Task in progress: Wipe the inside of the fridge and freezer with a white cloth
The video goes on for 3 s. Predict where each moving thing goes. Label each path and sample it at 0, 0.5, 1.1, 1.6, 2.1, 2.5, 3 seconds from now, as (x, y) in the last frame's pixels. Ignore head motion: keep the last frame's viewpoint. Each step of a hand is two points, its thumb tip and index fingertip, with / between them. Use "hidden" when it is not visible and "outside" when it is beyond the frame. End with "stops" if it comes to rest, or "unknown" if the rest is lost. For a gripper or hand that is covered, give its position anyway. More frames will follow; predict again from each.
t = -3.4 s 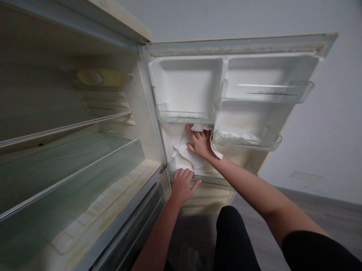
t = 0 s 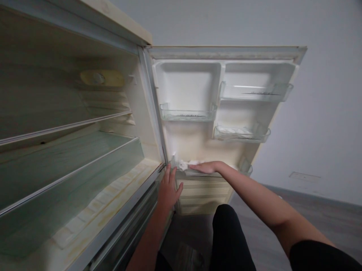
white cloth: hidden hidden (183, 166) (175, 169) (170, 170) (201, 178) (235, 172)
left hand: (181, 181)/(177, 167) (185, 183)/(178, 167) (179, 194)/(176, 185) (167, 192)/(167, 193) (167, 193)/(164, 190) (167, 196)/(164, 189) (192, 177)/(191, 165)

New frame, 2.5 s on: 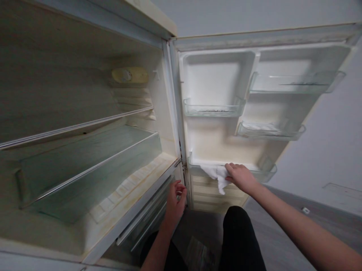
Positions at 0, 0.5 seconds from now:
white cloth: (218, 175) (257, 172)
left hand: (184, 188)/(181, 182) (209, 173)/(208, 161)
right hand: (227, 177)/(226, 170) (272, 172)/(263, 162)

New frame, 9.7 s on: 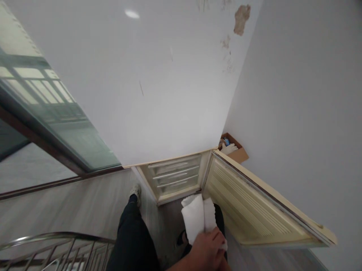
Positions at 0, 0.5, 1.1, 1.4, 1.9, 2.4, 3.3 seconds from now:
white cloth: (199, 216) (207, 219) (201, 221) (204, 223) (201, 222) (199, 221) (204, 223)
white plastic freezer drawer: (175, 166) (175, 166) (175, 166) (175, 165) (175, 164) (176, 168) (177, 177)
left hand: (222, 256)/(226, 245) (216, 270)/(218, 232) (186, 189)/(184, 190) (170, 162)/(173, 165) (170, 161)/(173, 163) (172, 173)/(173, 176) (177, 192)/(176, 193)

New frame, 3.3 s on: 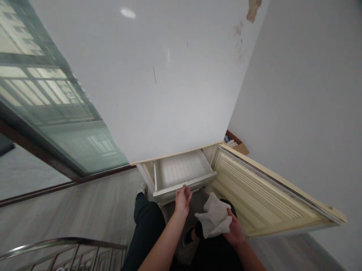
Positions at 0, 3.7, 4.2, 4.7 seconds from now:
left hand: (185, 188)/(184, 188) (173, 197)/(166, 192) stops

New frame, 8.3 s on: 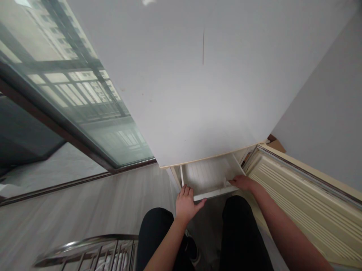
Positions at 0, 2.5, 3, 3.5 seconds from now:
white cloth: hidden (222, 184) (229, 170) (225, 162)

